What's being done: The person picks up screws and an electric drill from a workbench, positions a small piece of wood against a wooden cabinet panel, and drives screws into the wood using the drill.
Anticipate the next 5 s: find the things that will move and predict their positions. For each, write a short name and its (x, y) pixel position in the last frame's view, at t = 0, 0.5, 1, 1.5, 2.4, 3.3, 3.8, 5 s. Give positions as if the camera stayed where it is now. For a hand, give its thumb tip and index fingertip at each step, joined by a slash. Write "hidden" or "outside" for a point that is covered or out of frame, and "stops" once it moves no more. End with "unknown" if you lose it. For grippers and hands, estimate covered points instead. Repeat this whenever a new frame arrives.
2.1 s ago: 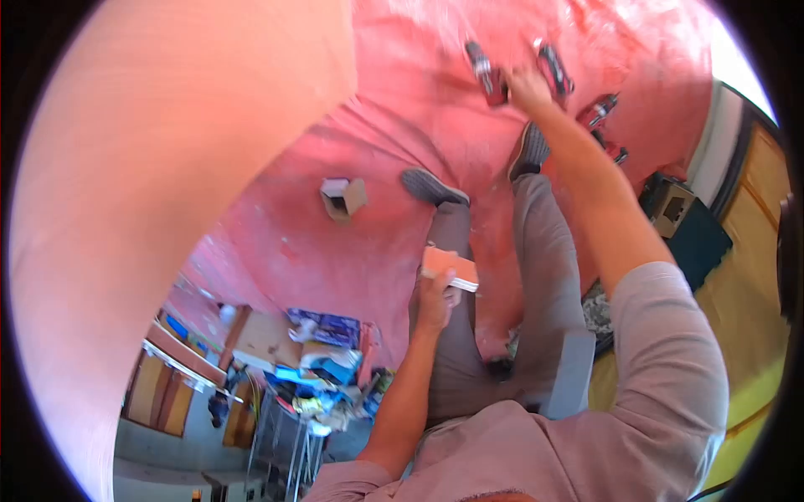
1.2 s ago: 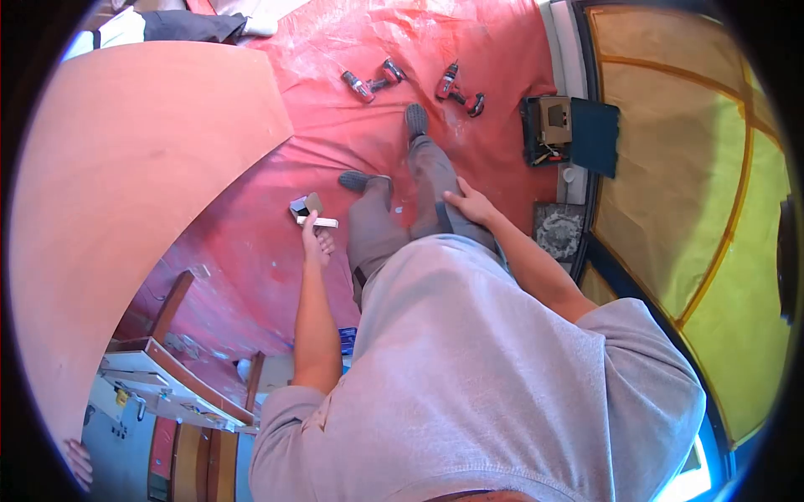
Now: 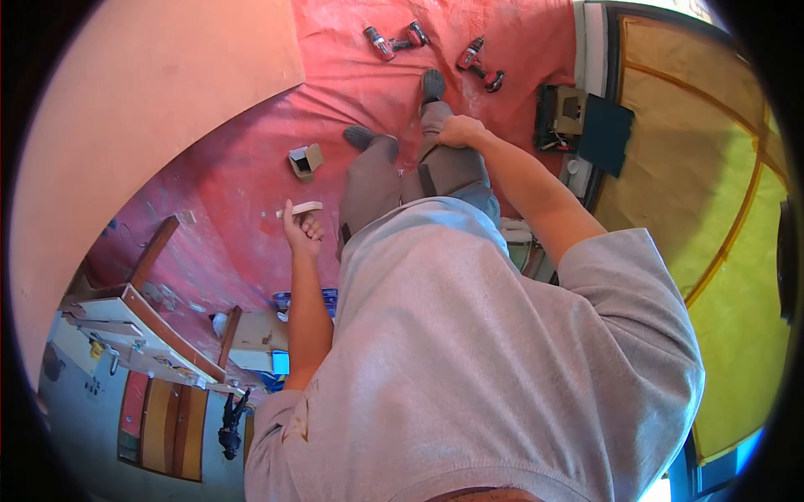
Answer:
small wooden block: (301, 208) (303, 198) (295, 182) (285, 172) (318, 78) (312, 76) stops
black-handled screwdriver: hidden hidden hidden (518, 185) (322, 66) stops
left hand: (287, 201)/(306, 213) (287, 192)/(308, 201) (286, 171)/(299, 187) (296, 164)/(288, 167) (317, 77)/(315, 80) (308, 75)/(301, 79) stops
right hand: (438, 139)/(450, 134) (483, 173)/(483, 174) (466, 141)/(465, 141) (532, 192)/(536, 198) (330, 76)/(326, 73) (323, 75)/(318, 72) stops

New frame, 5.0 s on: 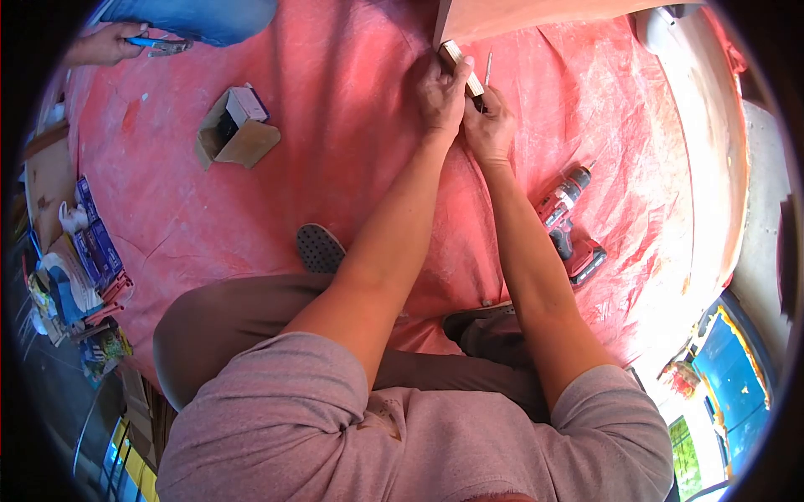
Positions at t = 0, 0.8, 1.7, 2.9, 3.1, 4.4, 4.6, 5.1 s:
black-handled screwdriver: (486, 83) (487, 79) (508, 76) (478, 69) (479, 74) stops
left hand: (469, 61)/(458, 57) (465, 59)/(454, 52) (446, 47)/(445, 41) (452, 43)/(445, 50) (450, 42)/(441, 51) (461, 61)/(461, 82) stops
right hand: (469, 98)/(474, 83) (471, 96)/(474, 80) (502, 92)/(494, 82) (485, 88)/(479, 71) (477, 95)/(476, 77) (465, 92)/(470, 89) stops

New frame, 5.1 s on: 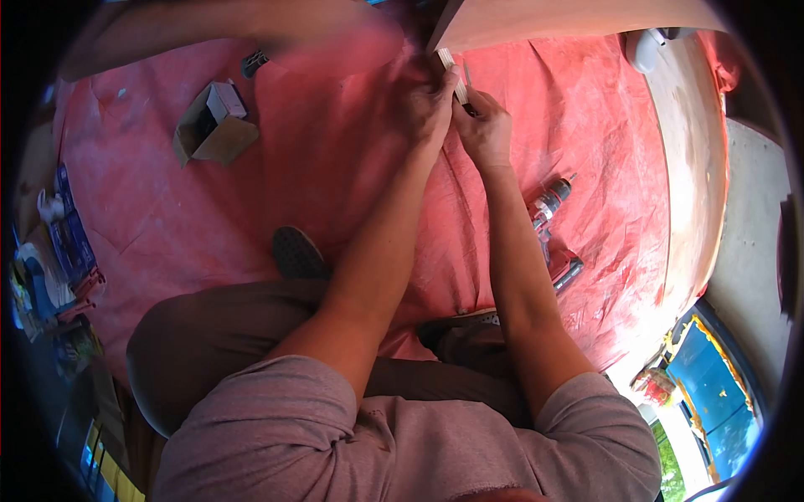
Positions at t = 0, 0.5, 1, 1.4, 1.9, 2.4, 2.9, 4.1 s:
small wooden block: (452, 75) (451, 74) (450, 72) (449, 69) (445, 59) (444, 63) (443, 60) (446, 74)
black-handled screwdriver: (469, 85) (469, 87) (469, 85) (469, 83) (480, 89) (489, 95) (474, 82) (512, 75)
left hand: (454, 68)/(452, 91) (461, 67)/(450, 85) (461, 65)/(451, 84) (460, 66)/(443, 84) (460, 62)/(445, 79) stops
right hand: (456, 101)/(461, 92) (457, 103)/(461, 90) (455, 100)/(462, 91) (457, 102)/(461, 92) (456, 102)/(461, 90) (493, 99)/(481, 89) (474, 78)/(470, 86) (524, 77)/(511, 78)

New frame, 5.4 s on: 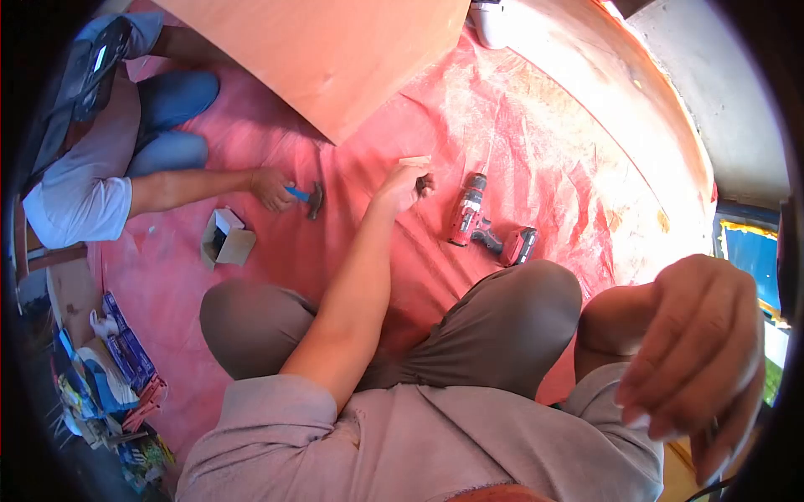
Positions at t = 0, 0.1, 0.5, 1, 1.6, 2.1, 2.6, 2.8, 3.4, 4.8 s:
red and black cordless drill: (479, 227) (479, 227) (479, 227) (475, 225) (466, 133) (398, 164) (388, 192) (385, 195) stops
bunch of black screws: (423, 184) (422, 185) (413, 184) (383, 178) (386, 151) (359, 149) hidden hidden hidden hidden
left hand: (427, 167)/(430, 166) (426, 165)/(430, 163) (413, 168)/(421, 163) (380, 155)/(386, 158) (371, 131)/(380, 136) (341, 134)/(348, 133) (341, 134)/(344, 135) (343, 135)/(348, 136) (339, 140)/(344, 141) (349, 135)/(353, 134)
right hand: (691, 461)/(696, 464) (699, 469)/(699, 472) (722, 398)/(730, 381) (484, 239)/(486, 213) (457, 139)/(460, 138) (388, 169)/(395, 164) (379, 195)/(377, 186) (375, 196)/(371, 188) (376, 204)/(372, 197) (384, 203)/(378, 199)

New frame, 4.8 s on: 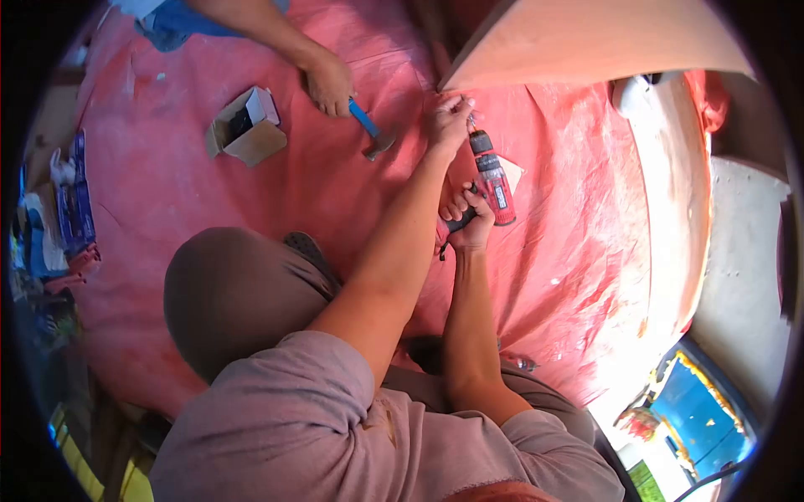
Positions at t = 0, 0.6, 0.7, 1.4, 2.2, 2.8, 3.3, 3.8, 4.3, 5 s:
small wooden block: (509, 174) (509, 174) (509, 174) (509, 174) (502, 167) (466, 92) (479, 97) (465, 98) (573, 128) (573, 128)
red and black cordless drill: (484, 195) (486, 196) (488, 197) (486, 207) (474, 216) (474, 216) (474, 216) (474, 216) (474, 216) (507, 201)
single black screw: (470, 113) (472, 114) (475, 114) (473, 113) (459, 132) hidden hidden hidden (447, 131) (490, 102)
left hand: (472, 100)/(475, 101) (476, 108)/(481, 119) (481, 109)/(486, 121) (477, 109)/(482, 129) (466, 131)/(474, 149) (448, 133)/(458, 149) (449, 131)/(458, 148) (451, 130)/(459, 147) (453, 131)/(459, 149) (493, 100)/(499, 117)
right hand: (471, 194)/(466, 185) (474, 200)/(469, 189) (477, 201)/(471, 191) (445, 238)/(442, 229) (496, 167)/(523, 163) (462, 92)/(473, 85) (482, 106)/(501, 102) (470, 107)/(486, 105) (485, 236)/(483, 247) (501, 204)/(494, 200)

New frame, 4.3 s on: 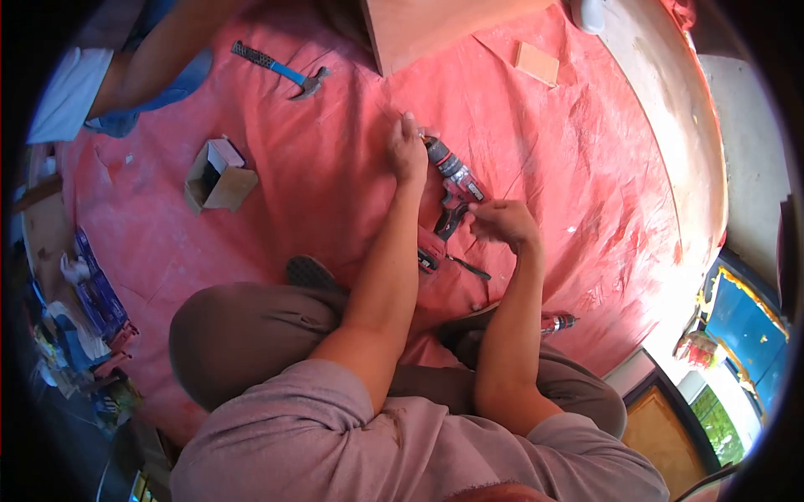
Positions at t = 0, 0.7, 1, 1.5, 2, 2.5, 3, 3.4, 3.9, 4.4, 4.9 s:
red and black cordless drill: (457, 195) (481, 168) (462, 168) (460, 157) (454, 159) (454, 159) (450, 161) (448, 157) stops
single black screw: (401, 114) (430, 69) (414, 76) (403, 65) stops
left hand: (406, 112)/(421, 127) (432, 67)/(446, 82) (418, 74)/(430, 85) (405, 63)/(420, 74) (406, 66)/(418, 76) (406, 65)/(416, 75) (406, 64)/(412, 63) (407, 64)/(413, 63) (410, 65)/(412, 67) (410, 64)/(410, 66) (399, 69)/(404, 75)
right hand: (475, 209)/(478, 220) (475, 175)/(468, 171) (445, 171)/(443, 158) (440, 162)/(437, 153) (437, 162)/(435, 155) (435, 163)/(433, 154) (432, 161)/(430, 157) (432, 155)/(432, 154) (432, 155)/(432, 156) (429, 153)/(429, 154) (429, 150)/(426, 149)

